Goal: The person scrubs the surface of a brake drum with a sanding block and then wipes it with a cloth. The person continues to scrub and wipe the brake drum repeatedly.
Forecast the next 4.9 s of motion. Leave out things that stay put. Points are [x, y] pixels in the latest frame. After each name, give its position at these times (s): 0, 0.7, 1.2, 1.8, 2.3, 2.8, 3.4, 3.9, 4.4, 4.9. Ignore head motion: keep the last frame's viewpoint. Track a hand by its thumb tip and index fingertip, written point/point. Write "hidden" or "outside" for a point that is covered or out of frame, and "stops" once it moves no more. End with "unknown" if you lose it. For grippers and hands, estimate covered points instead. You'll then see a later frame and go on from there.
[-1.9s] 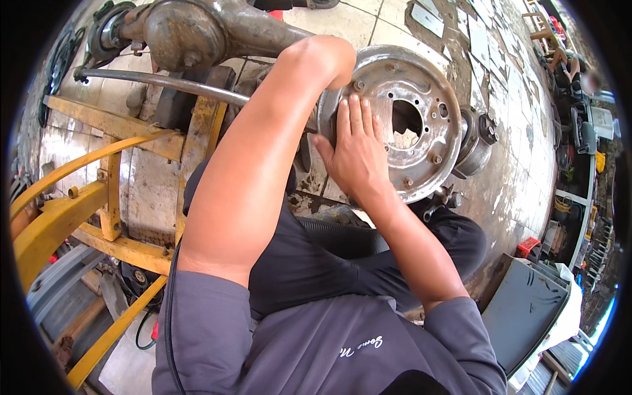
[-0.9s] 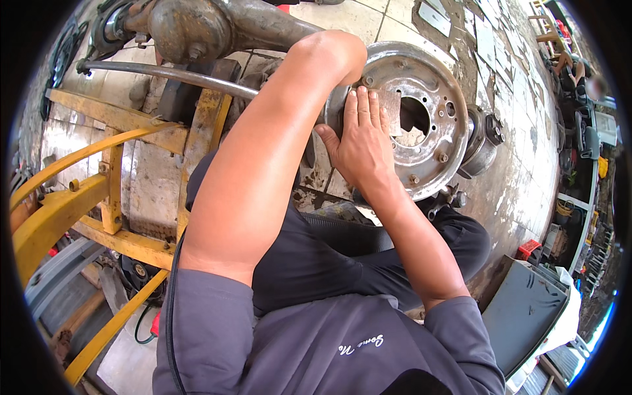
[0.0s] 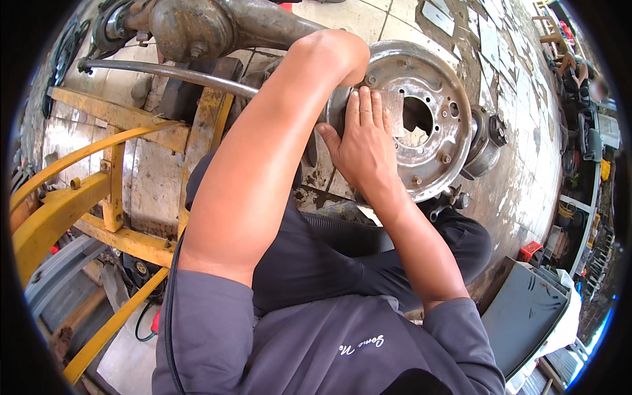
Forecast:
right hand: [322, 133]/[358, 98] [325, 132]/[359, 95] [325, 131]/[359, 95] [329, 127]/[361, 92] [327, 136]/[359, 100] [327, 126]/[358, 92] [327, 127]/[358, 92] [339, 136]/[367, 103] [336, 129]/[364, 94] [332, 124]/[364, 91]

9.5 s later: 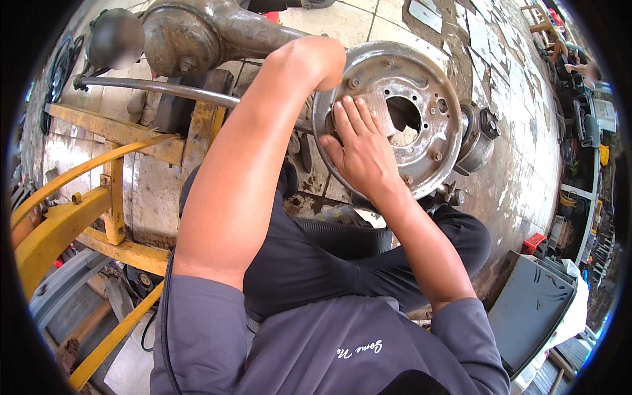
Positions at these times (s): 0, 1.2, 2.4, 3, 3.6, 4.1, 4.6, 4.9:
right hand: [324, 136]/[341, 103] [338, 130]/[349, 96] [338, 126]/[350, 96] [337, 121]/[349, 96] [343, 121]/[349, 93] stops

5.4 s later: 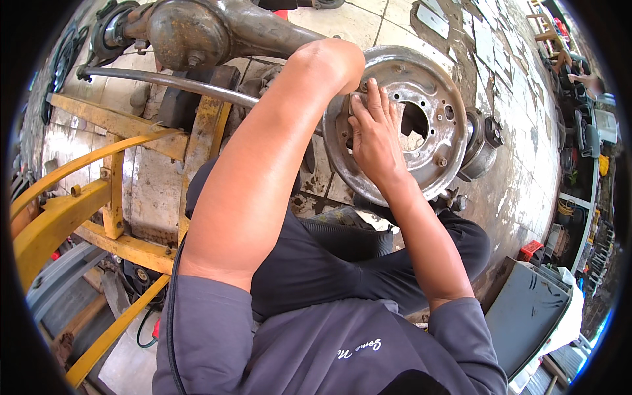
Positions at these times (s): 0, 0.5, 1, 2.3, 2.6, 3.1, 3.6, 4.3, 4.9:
left hand: [339, 80]/[333, 82] [339, 80]/[332, 81] [337, 79]/[333, 81] [340, 80]/[333, 80] [334, 78]/[334, 82] [332, 78]/[333, 82] [335, 79]/[335, 81] [333, 81]/[326, 72] [317, 101]/[318, 86]
right hand: [355, 123]/[357, 99] [354, 126]/[358, 101] [354, 128]/[357, 104] [353, 123]/[356, 100] [361, 125]/[360, 100] [361, 129]/[366, 104] [356, 126]/[360, 103] [366, 129]/[369, 107] [354, 125]/[372, 95]

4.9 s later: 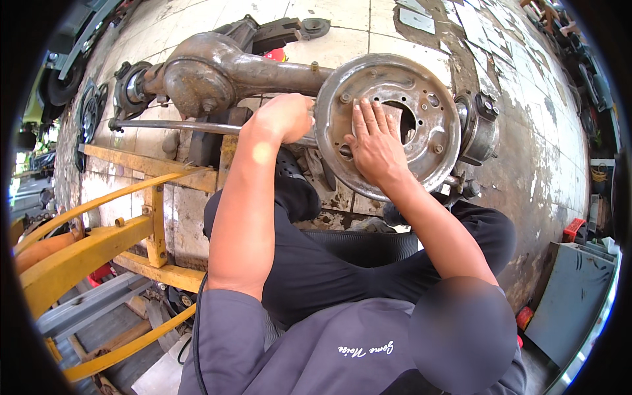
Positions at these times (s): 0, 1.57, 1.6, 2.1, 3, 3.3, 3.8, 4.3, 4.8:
folded reddish-brown sandpaper: [377, 122] [382, 108] [382, 108] [388, 92] [385, 95] [385, 95] [385, 95] [382, 101] [375, 97]
left hand: [310, 120]/[311, 108] [318, 111]/[319, 103] [318, 110]/[319, 102] [320, 106]/[320, 102] [320, 106]/[320, 103] [320, 105]/[319, 101] [322, 93]/[323, 84] [302, 106]/[302, 93] [310, 117]/[311, 108]
right hand: [350, 134]/[361, 105] [348, 126]/[364, 87] [350, 124]/[363, 87] [373, 108]/[372, 84] [378, 107]/[367, 85] [374, 104]/[366, 83] [372, 104]/[367, 86] [382, 114]/[364, 93] [372, 113]/[359, 90]

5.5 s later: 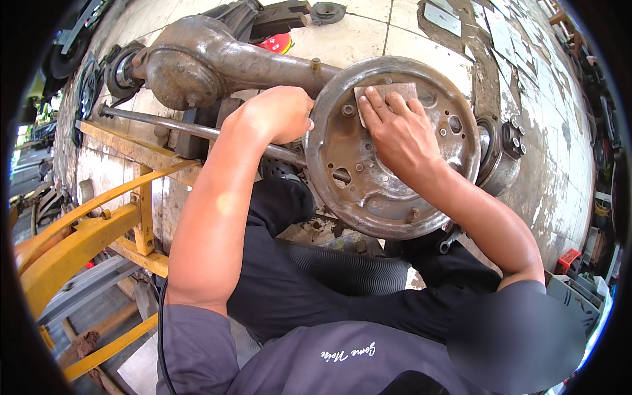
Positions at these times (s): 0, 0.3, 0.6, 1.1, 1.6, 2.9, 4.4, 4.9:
folded reddish-brown sandpaper: [387, 104] [385, 106] [383, 109] [405, 83] [354, 102] [331, 115] [343, 99] [328, 95]
left hand: [308, 127]/[301, 119] [309, 127]/[304, 119] [308, 126]/[306, 118] [301, 118]/[303, 106] [277, 101]/[277, 78] [273, 107]/[275, 81] [294, 96]/[294, 66] [324, 90]/[318, 57]
right hand: [380, 124]/[367, 96] [381, 126]/[366, 99] [380, 128]/[365, 101] [405, 100]/[393, 75] [335, 128]/[332, 94] [319, 139]/[320, 106] [334, 100]/[346, 88] [402, 73]/[390, 74]

